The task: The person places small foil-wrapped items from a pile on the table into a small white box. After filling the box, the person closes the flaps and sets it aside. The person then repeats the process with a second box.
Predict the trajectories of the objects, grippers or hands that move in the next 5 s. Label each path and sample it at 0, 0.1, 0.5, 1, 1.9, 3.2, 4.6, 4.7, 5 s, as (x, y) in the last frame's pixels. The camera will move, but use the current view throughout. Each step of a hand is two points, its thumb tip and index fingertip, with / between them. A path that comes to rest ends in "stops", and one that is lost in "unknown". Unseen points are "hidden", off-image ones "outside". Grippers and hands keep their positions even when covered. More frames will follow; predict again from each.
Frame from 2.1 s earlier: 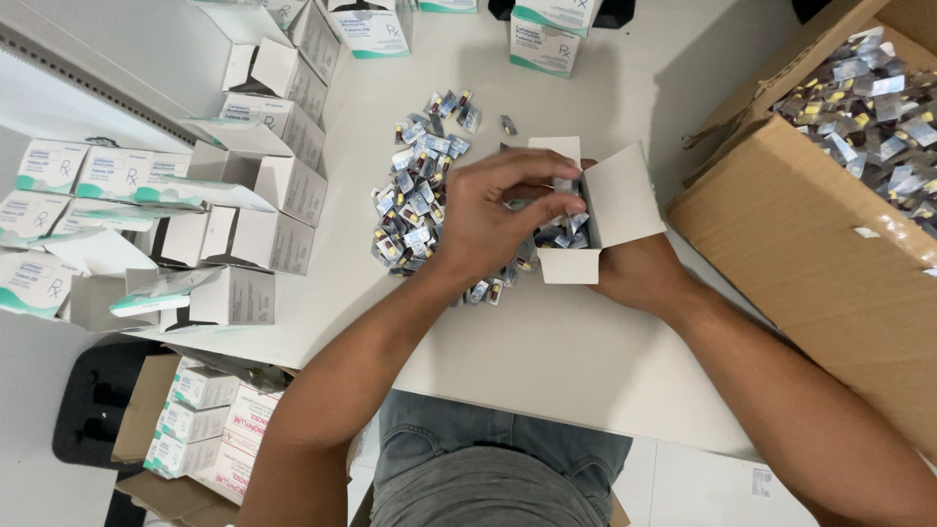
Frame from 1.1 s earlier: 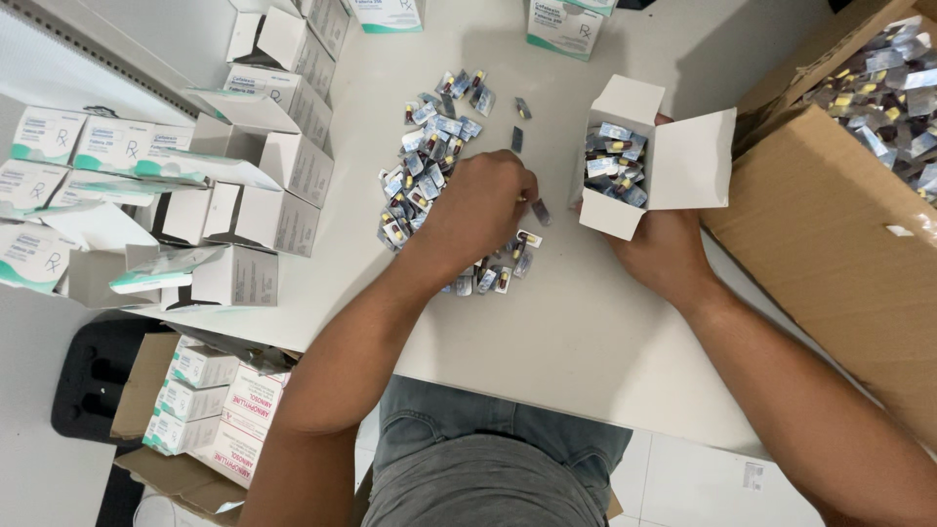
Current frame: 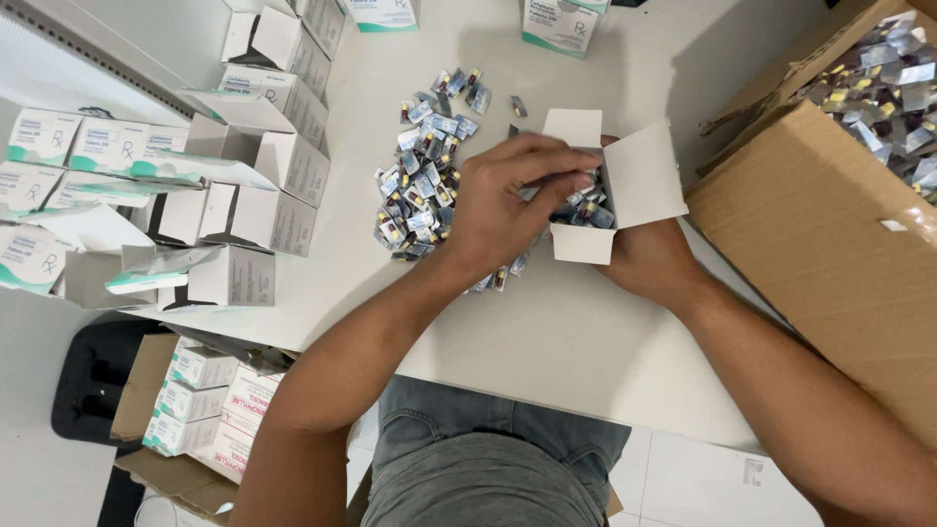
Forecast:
small white and teal box: (586, 192) (585, 193) (585, 192) (605, 172) (617, 159) (582, 193) (611, 164) stops
pile of foil-wrapped capsules: (427, 179) (427, 179) (427, 179) (427, 179) (427, 179) (427, 179) (461, 228) (460, 228) (460, 219)
few foil-wrapped capsules: hidden hidden hidden hidden (534, 195) (569, 160) hidden hidden hidden
left hand: (584, 181)/(595, 156) (584, 179)/(590, 160) (586, 182)/(584, 153) (537, 143)/(555, 104) (522, 192)/(528, 189) (561, 156)/(570, 141) (484, 165)/(473, 125) (486, 162)/(474, 125) (520, 110)/(455, 40)
right hand: (558, 239)/(581, 156) (560, 239)/(582, 158) (561, 240)/(583, 149) (565, 220)/(614, 131) (583, 205)/(597, 166) (551, 240)/(571, 156) (574, 208)/(596, 158) (573, 207)/(599, 154) (577, 209)/(626, 125)

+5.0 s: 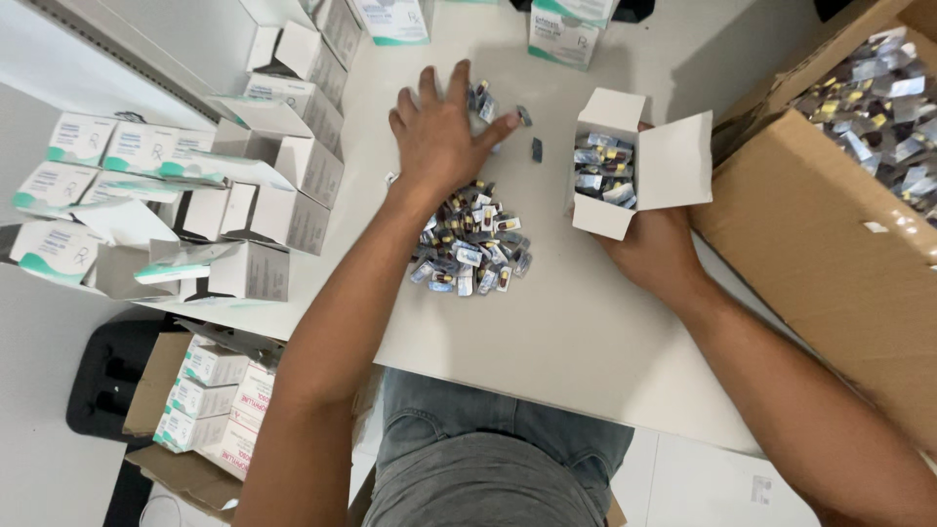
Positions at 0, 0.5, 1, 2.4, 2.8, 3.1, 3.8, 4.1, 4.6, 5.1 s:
small white and teal box: (609, 170) (606, 170) (605, 170) (587, 194) (581, 202) stops
pile of foil-wrapped capsules: (466, 220) (463, 225) (466, 219) (431, 210) stops
handful of foil-wrapped capsules: hidden hidden (475, 172) (570, 161) (553, 162) (559, 159) (566, 165) (559, 166) hidden hidden
left hand: (523, 119)/(464, 54) (534, 153)/(533, 132) (486, 204)/(477, 153) (589, 174)/(590, 120) (583, 178)/(577, 150) (586, 176)/(584, 151) (596, 171)/(591, 136) (604, 165)/(593, 134) (596, 185)/(593, 158) (548, 204)/(541, 191)
right hand: (577, 212)/(622, 132) (575, 215)/(619, 133) (571, 212)/(604, 144) (558, 242)/(567, 186) (553, 249)/(568, 172) (552, 248)/(566, 175) (558, 250)/(568, 197) (559, 252)/(571, 186) (562, 250)/(577, 185) (554, 257)/(569, 172)

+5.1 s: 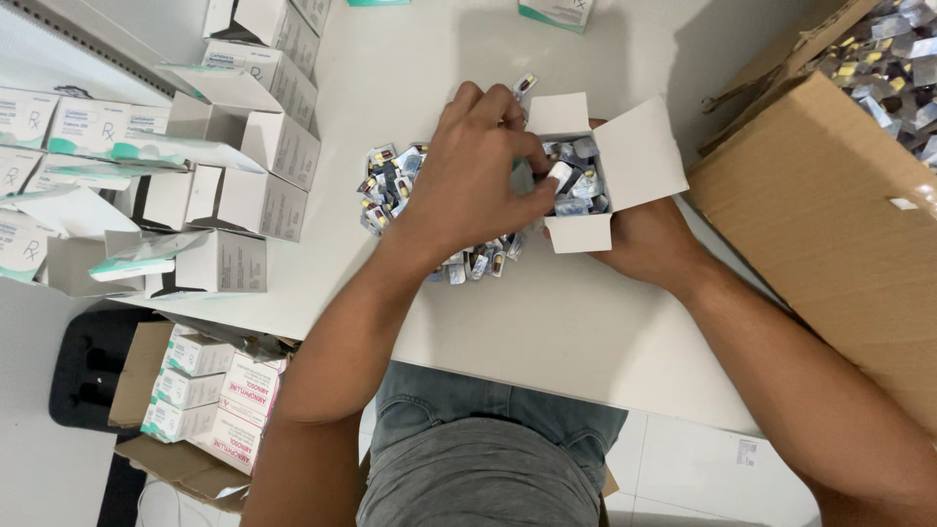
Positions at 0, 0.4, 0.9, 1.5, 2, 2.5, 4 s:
small white and teal box: (577, 177) (582, 159) (608, 138) (598, 150) (579, 165) (576, 171) (573, 171)
handful of foil-wrapped capsules: hidden hidden (527, 129) (512, 101) (564, 135) (567, 139) (557, 144)
left hand: (545, 180)/(537, 166) (539, 145)/(549, 115) (509, 156)/(518, 129) (537, 120)/(537, 86) (588, 158)/(587, 114) (595, 160)/(589, 119) (595, 161)/(569, 96)
right hand: (551, 238)/(569, 143) (567, 215)/(593, 118) (574, 194)/(635, 90) (566, 211)/(600, 118) (567, 221)/(572, 155) (564, 223)/(567, 166) (561, 233)/(573, 164)

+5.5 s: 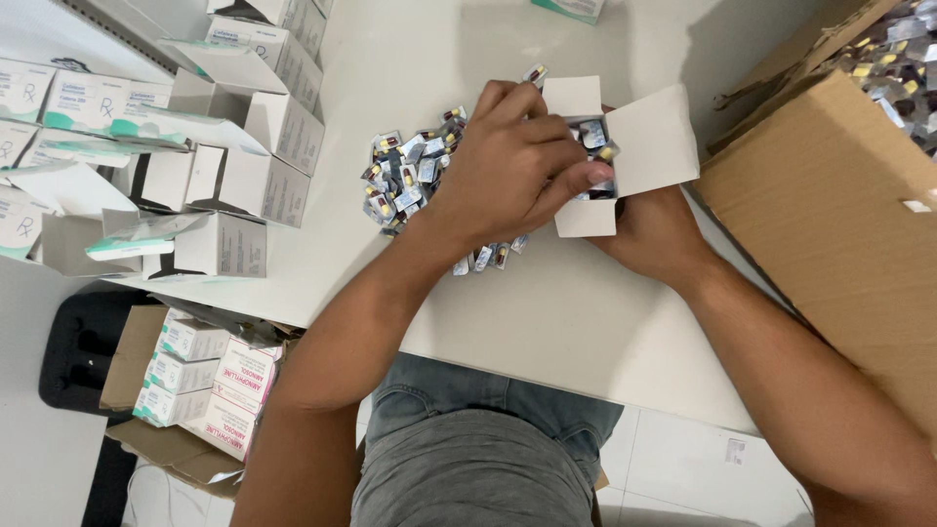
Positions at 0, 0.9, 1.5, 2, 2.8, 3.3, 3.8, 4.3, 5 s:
small white and teal box: (586, 161) (595, 143) (610, 120) (603, 115) (586, 139) (584, 141) (583, 140) (600, 117) (615, 99)
pile of foil-wrapped capsules: (420, 179) (420, 179) (420, 179) (420, 179) (420, 179) (420, 179) (420, 179) (420, 179) (458, 220)
few foil-wrapped capsules: hidden hidden hidden (515, 115) (573, 93) (574, 108) hidden hidden hidden
left hand: (608, 177)/(582, 159) (564, 130)/(541, 85) (517, 70)/(518, 53) (514, 124)/(527, 108) (579, 118)/(570, 70) (574, 116)/(580, 80) (568, 109)/(573, 77) (514, 67)/(501, 36) (513, 162)/(521, 127)
right hand: (569, 225)/(583, 168) (571, 195)/(641, 110) (605, 170)/(666, 106) (604, 167)/(666, 88) (579, 190)/(645, 93) (577, 188)/(642, 93) (578, 189)/(644, 93) (603, 167)/(672, 86) (606, 157)/(681, 81)

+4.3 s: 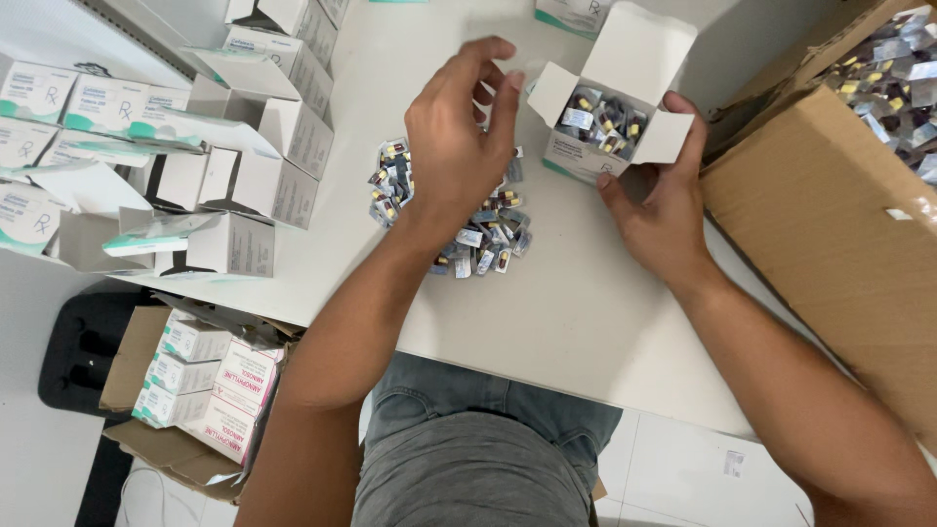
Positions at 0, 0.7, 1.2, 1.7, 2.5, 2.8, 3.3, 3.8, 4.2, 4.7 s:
small white and teal box: (599, 130) (619, 117) (599, 120) (589, 141) (589, 138) (593, 133) (597, 141) outside outside outside
pile of foil-wrapped capsules: (471, 222) (463, 229) (482, 178) stops
left hand: (518, 82)/(506, 54) (516, 172)/(524, 138) (564, 143)/(569, 121) (555, 161)/(558, 47) (559, 154)/(576, 126) (558, 167)/(577, 138) (563, 170)/(557, 150) unknown
right hand: (601, 177)/(667, 102) (604, 168)/(675, 97) (605, 171)/(638, 117) (595, 180)/(628, 101) (612, 151)/(624, 135) (608, 157)/(621, 150) (594, 172)/(613, 151) (611, 177)/(625, 161) (609, 182)/(620, 167) (606, 188)/(619, 160)

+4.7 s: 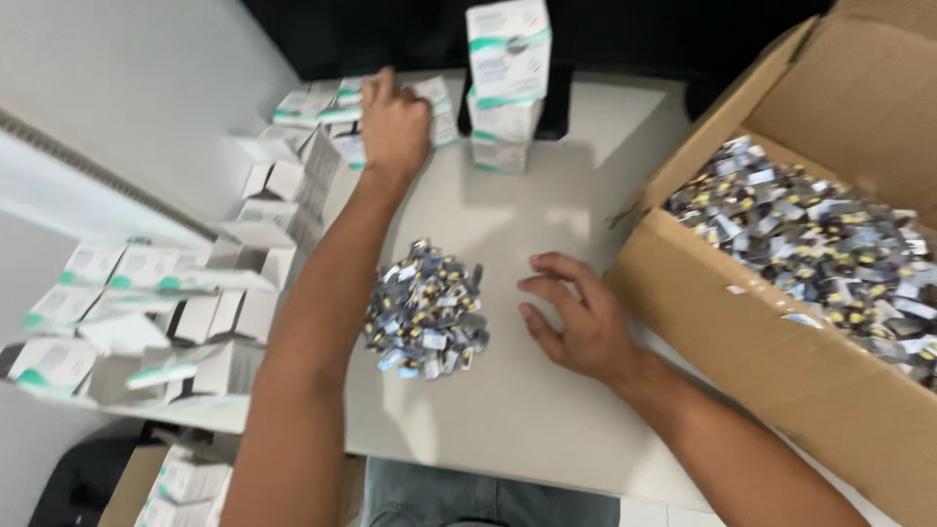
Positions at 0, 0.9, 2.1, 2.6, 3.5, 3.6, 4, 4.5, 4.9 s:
small white and teal box: (436, 113) (551, 253) (531, 256) (544, 246) (548, 252) (546, 257) stops
left hand: (419, 107)/(418, 104) (530, 192)/(525, 180) (501, 255)/(519, 223) (505, 252)/(540, 213) (521, 271)/(525, 231) (528, 278)/(529, 245) (529, 286)/(519, 261) (531, 293)/(531, 232) (520, 290)/(523, 232)
right hand: (525, 301)/(526, 280) (523, 294)/(585, 208) (545, 290)/(560, 244) (550, 269)/(561, 237) (566, 258)/(577, 261) (565, 256)/(571, 263) (566, 261)/(572, 253) (564, 261)/(571, 256) (563, 270)/(555, 259)

